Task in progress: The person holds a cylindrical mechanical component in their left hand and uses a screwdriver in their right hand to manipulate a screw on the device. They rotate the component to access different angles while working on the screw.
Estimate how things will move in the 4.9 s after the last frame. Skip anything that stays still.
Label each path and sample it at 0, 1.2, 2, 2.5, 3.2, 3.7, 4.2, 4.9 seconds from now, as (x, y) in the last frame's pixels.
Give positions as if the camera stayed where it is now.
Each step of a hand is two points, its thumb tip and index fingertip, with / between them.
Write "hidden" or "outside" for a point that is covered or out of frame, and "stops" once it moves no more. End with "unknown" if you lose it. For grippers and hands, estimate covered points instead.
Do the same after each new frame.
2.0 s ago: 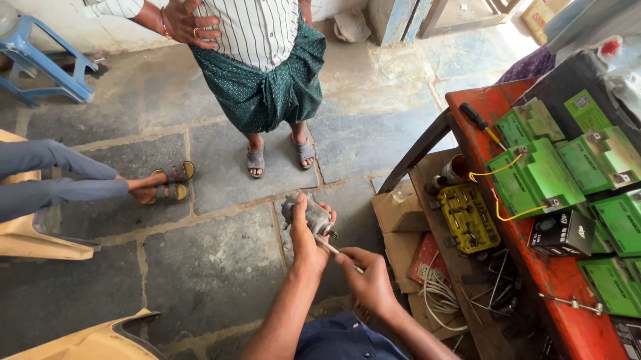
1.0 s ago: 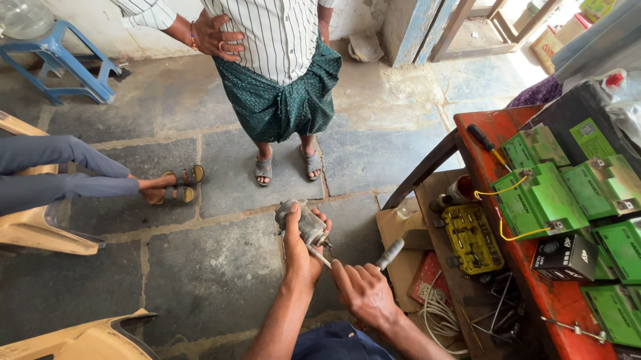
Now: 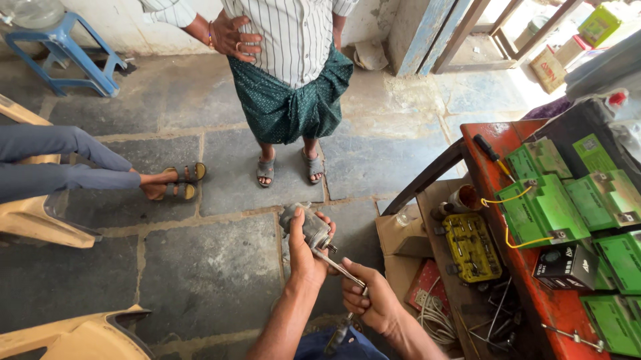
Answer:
grey cylindrical starter motor: (307, 226) (314, 228) (308, 228) (300, 229) (283, 233) (267, 233) (277, 235) (290, 245)
metal socket wrench with grey handle: (347, 274) (349, 279) (345, 274) (342, 273) (331, 267) (305, 263) (323, 265) (336, 277)
left hand: (297, 209)/(311, 213) (303, 221)/(317, 213) (300, 220)/(311, 213) (294, 219)/(304, 214) (276, 223)/(287, 216) (258, 224)/(269, 218) (269, 226)/(279, 217) (280, 232)/(289, 227)
right hand: (340, 265)/(343, 277) (342, 279)/(344, 274) (350, 266)/(337, 285) (339, 275)/(339, 264) (328, 271)/(331, 265) (311, 271)/(311, 258) (323, 272)/(327, 266) (335, 280)/(337, 272)

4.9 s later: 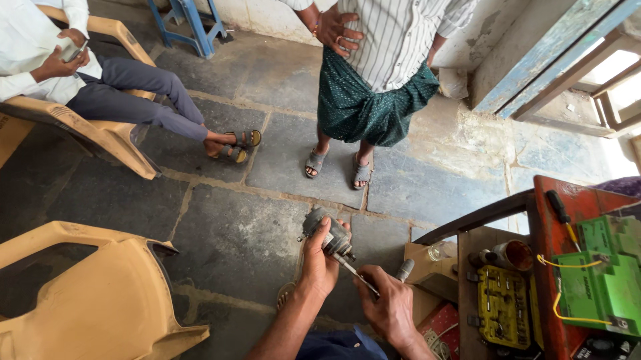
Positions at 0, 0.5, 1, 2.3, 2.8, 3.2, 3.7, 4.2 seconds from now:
grey cylindrical starter motor: (329, 232) (342, 246) (342, 249) (336, 217) (330, 220) (314, 217) (300, 227) (295, 228)
metal socket wrench with grey handle: (361, 278) (372, 299) (373, 303) (347, 281) (346, 272) (341, 268) (338, 270) (336, 273)
left hand: (324, 217)/(332, 216) (336, 234)/(344, 230) (337, 235)/(345, 233) (333, 204)/(345, 207) (326, 207)/(338, 208) (309, 208)/(320, 205) (295, 211)/(304, 209) (288, 214)/(300, 213)
right hand: (359, 281)/(363, 274) (389, 294)/(367, 299) (372, 302)/(367, 308) (342, 281)/(343, 280) (353, 275)/(341, 282) (343, 271)/(338, 267) (335, 272)/(340, 265) (328, 271)/(326, 275)

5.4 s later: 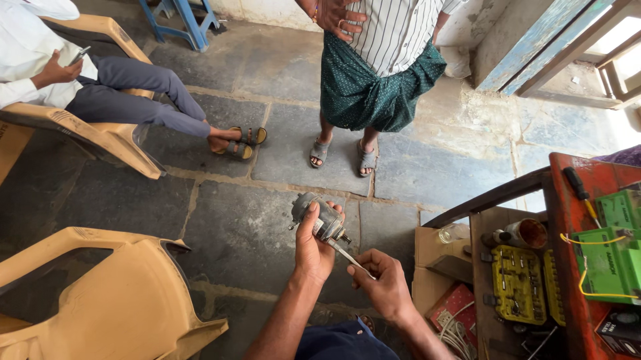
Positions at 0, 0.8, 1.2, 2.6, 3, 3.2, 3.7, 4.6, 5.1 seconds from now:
grey cylindrical starter motor: (319, 216) (319, 219) (320, 222) (362, 252) (348, 248) (350, 232) (346, 202) (349, 217) (327, 247)
metal socket wrench with grey handle: (359, 266) (349, 263) (356, 273) (361, 306) (354, 303) (360, 281) (369, 253) (369, 254) (344, 274)
left hand: (313, 205)/(322, 201) (313, 208)/(325, 205) (315, 210)/(325, 207) (361, 238)/(372, 241) (348, 234)/(359, 240) (348, 218)/(357, 220) (341, 189)/(351, 189) (346, 205)/(352, 206) (324, 236)/(331, 240)
right hand: (351, 265)/(351, 269) (355, 266)/(346, 272) (349, 274)/(349, 274) (365, 310)/(359, 309) (353, 302)/(353, 304) (364, 282)/(356, 286) (365, 250)/(359, 256) (372, 254)/(370, 261) (345, 275)/(347, 279)

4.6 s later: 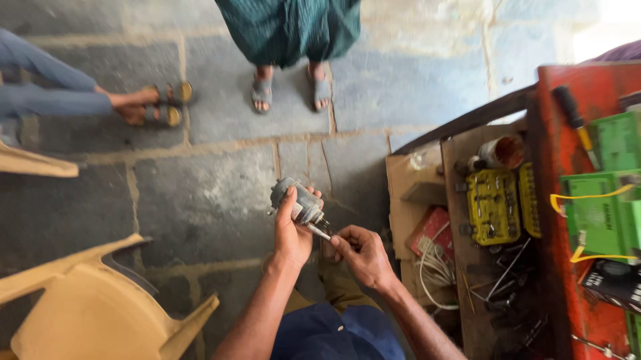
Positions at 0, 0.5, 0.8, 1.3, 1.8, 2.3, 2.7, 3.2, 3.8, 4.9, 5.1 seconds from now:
grey cylindrical starter motor: (297, 202) (289, 220) (288, 197) (306, 168) (320, 186) (318, 182) (316, 184) (312, 182) (317, 183) stops
metal socket wrench with grey handle: (330, 238) (315, 230) (310, 203) (317, 186) (325, 200) stops
left hand: (289, 190)/(300, 185) (283, 209)/(293, 209) (284, 189)/(290, 190) (304, 161)/(307, 163) (320, 177)/(323, 180) (318, 174)/(323, 176) (316, 175)/(320, 178) (310, 172)/(315, 175) (317, 175)/(319, 176) stops
right hand: (333, 239)/(333, 246) (315, 246)/(318, 249) (308, 216)/(313, 217) (320, 192)/(323, 192) (330, 209)/(329, 213) (327, 205)/(330, 203) (326, 207)/(329, 207) (322, 204)/(325, 201) (326, 204)/(329, 203) stops

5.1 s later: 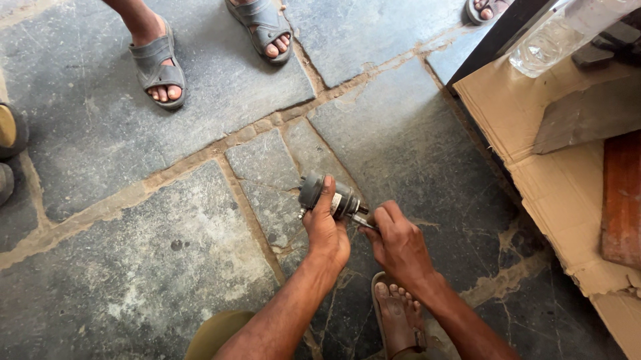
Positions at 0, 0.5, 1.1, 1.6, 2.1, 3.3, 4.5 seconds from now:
metal socket wrench with grey handle: (366, 223) (446, 235) (410, 219) stops
left hand: (328, 184)/(327, 184) (316, 184)/(320, 187) (321, 184)/(319, 182) (330, 185)/(310, 182) (328, 184)/(312, 186) (321, 188)/(304, 192) (319, 188)/(312, 189)
right hand: (365, 227)/(377, 222) (386, 212)/(397, 210) (372, 220)/(375, 210) (350, 227)/(355, 211) (353, 226)/(362, 205) (349, 225)/(354, 212) (348, 225)/(355, 211)

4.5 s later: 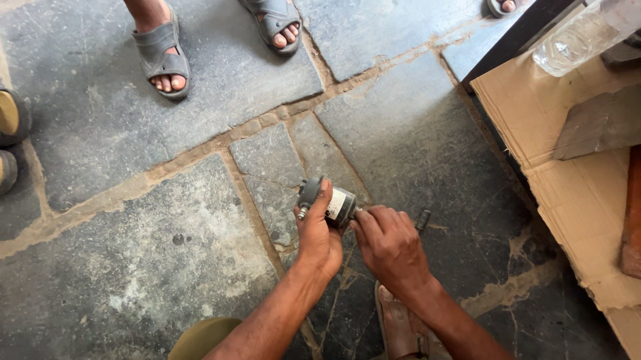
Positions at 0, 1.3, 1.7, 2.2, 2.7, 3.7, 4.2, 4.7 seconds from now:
left hand: (324, 187)/(317, 187) (323, 190)/(307, 190) (326, 194)/(304, 192) stops
right hand: (354, 227)/(361, 213) (349, 232)/(357, 217) (347, 234)/(360, 227) (349, 232)/(357, 224) (348, 231)/(355, 223) (346, 228)/(353, 217) (345, 228)/(353, 219) (344, 232)/(355, 224)

